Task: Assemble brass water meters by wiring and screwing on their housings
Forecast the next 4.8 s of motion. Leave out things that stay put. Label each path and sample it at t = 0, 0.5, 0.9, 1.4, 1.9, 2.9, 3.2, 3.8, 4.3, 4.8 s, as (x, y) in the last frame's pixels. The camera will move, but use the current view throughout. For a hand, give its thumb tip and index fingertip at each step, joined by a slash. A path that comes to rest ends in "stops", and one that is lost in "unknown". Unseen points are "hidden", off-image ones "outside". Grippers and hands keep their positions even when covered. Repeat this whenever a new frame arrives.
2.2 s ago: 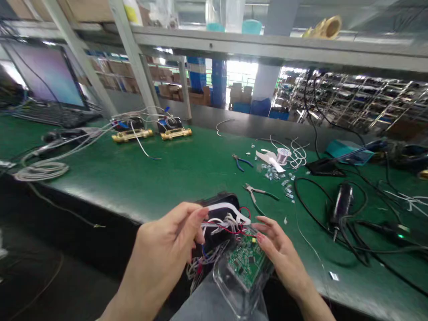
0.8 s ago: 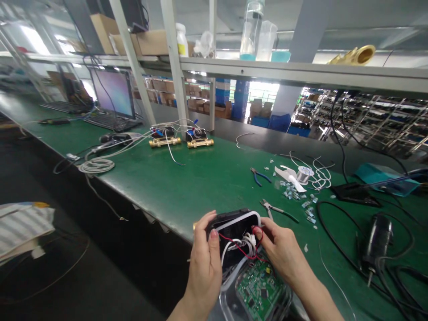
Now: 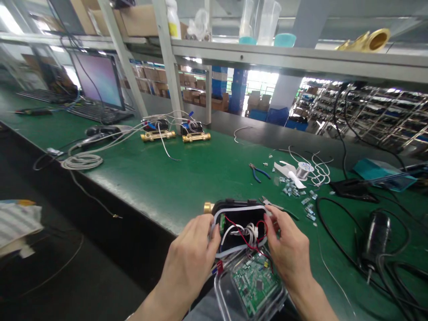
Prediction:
clear cover with green circuit board: (251, 285) (251, 284) (251, 283) (251, 280) (250, 286) (242, 300) (244, 296) (243, 298) (249, 292) (249, 290)
left hand: (216, 229)/(216, 230) (218, 212)/(213, 215) (219, 205)/(220, 200) (230, 203)/(229, 202) (218, 244)/(215, 216) (211, 240)/(214, 236) (213, 242)/(216, 237) (217, 240)/(216, 238) (216, 214)/(220, 202) (226, 209)/(227, 205)
right hand: (267, 219)/(265, 208) (266, 212)/(265, 213) (264, 209)/(264, 213) (263, 208)/(262, 206) (263, 240)/(261, 225) (233, 245)/(224, 238) (240, 233)/(236, 231) (240, 235)/(234, 229) (261, 215)/(257, 203) (257, 208)/(254, 206)

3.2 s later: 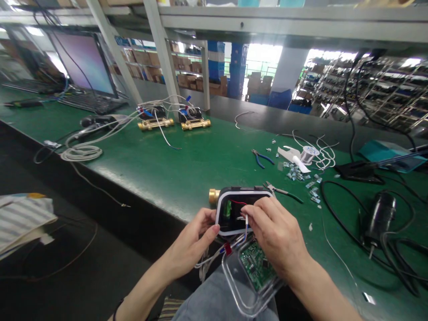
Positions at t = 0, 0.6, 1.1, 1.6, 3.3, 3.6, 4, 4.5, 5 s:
brass water meter with black housing: (239, 208) (241, 209) (243, 211) (245, 212) (236, 199) (258, 194) (255, 191) (243, 194) (236, 202)
clear cover with green circuit board: (253, 273) (252, 275) (257, 269) (257, 268) (247, 262) (203, 244) (210, 241) (208, 187) (210, 187)
white rubber gasket: (243, 211) (245, 213) (244, 212) (245, 214) (231, 195) (236, 193) (223, 190) (215, 201) (214, 213)
left hand: (220, 226)/(223, 221) (224, 224)/(223, 222) (221, 199)/(225, 188) (231, 194)/(232, 191) unknown
right hand: (247, 217)/(242, 214) (247, 218)/(241, 213) (267, 199)/(263, 187) (263, 193)/(259, 190) (271, 222)/(263, 203) (270, 209)/(262, 202) (272, 196)/(275, 203) (267, 198)/(266, 194) (256, 195)/(248, 191)

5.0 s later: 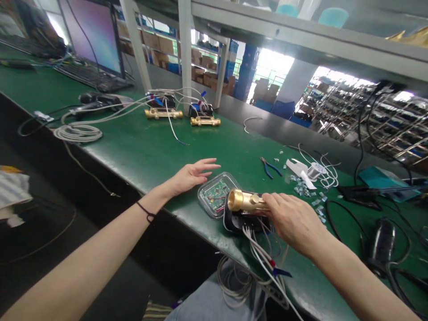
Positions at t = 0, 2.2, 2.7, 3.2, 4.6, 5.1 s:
brass water meter with black housing: (249, 212) hidden (253, 209) (254, 211) (257, 208) (253, 208)
black electric screwdriver: (381, 246) (411, 237) outside (361, 248) (312, 224) (306, 222)
right hand: (272, 209)/(263, 203) (418, 229)/(427, 233) outside (378, 240)/(395, 221) (313, 222)/(330, 200) (300, 213)/(313, 202)

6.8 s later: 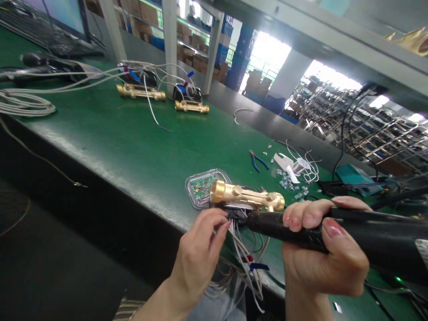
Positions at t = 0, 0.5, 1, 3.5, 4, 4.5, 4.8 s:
black electric screwdriver: (334, 233) (329, 231) (329, 221) hidden hidden (374, 249) (374, 249)
thin black hand screwdriver: hidden hidden hidden hidden hidden (335, 225) (252, 246)
left hand: (226, 224)/(228, 224) (241, 239)/(239, 244) (245, 236)/(243, 244) (222, 149)/(216, 151) (222, 157)/(221, 153) (257, 167)/(238, 170) (260, 209)/(238, 195)
right hand: (329, 223)/(344, 205) (318, 220)/(335, 203) (306, 209)/(323, 200) unknown

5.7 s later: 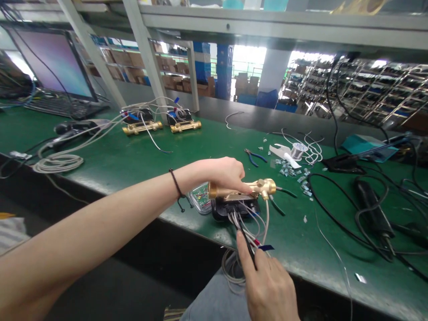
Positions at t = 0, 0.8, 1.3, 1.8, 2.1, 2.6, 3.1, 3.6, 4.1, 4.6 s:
thin black hand screwdriver: (247, 244) (242, 237) (246, 238) (244, 233) (238, 239) (230, 237) (233, 235) (229, 236) (235, 236) (234, 235)
left hand: (255, 193)/(231, 188) (255, 194)/(232, 193) (255, 196)/(232, 194) (256, 196)/(231, 195) stops
right hand: (254, 265)/(241, 234) (251, 248)/(244, 233) (259, 264)/(248, 236) (260, 250)/(250, 247) (248, 258)/(240, 252) (231, 249)/(228, 241) (238, 248)/(232, 248) (233, 248)/(225, 239) (241, 249)/(235, 247) unknown

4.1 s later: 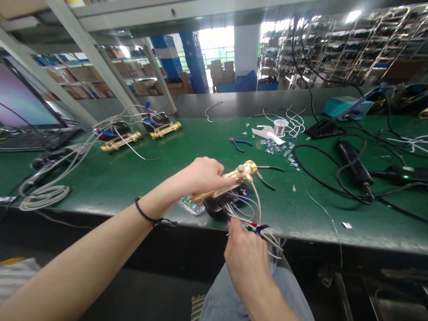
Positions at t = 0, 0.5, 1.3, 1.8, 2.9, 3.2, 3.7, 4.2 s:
brass water meter with black housing: (225, 189) (223, 190) (223, 189) (233, 182) (237, 181) (235, 182) (237, 181) (239, 183)
thin black hand screwdriver: (229, 219) (228, 219) (226, 219) (228, 217) (237, 215) (237, 214) (244, 213) (245, 210)
left hand: (240, 179)/(214, 186) (239, 179)/(215, 186) (239, 178)/(213, 186) (218, 211)/(225, 179) (223, 193)/(232, 182) (225, 198)/(225, 197) (229, 192)/(229, 188) (232, 186)/(233, 182)

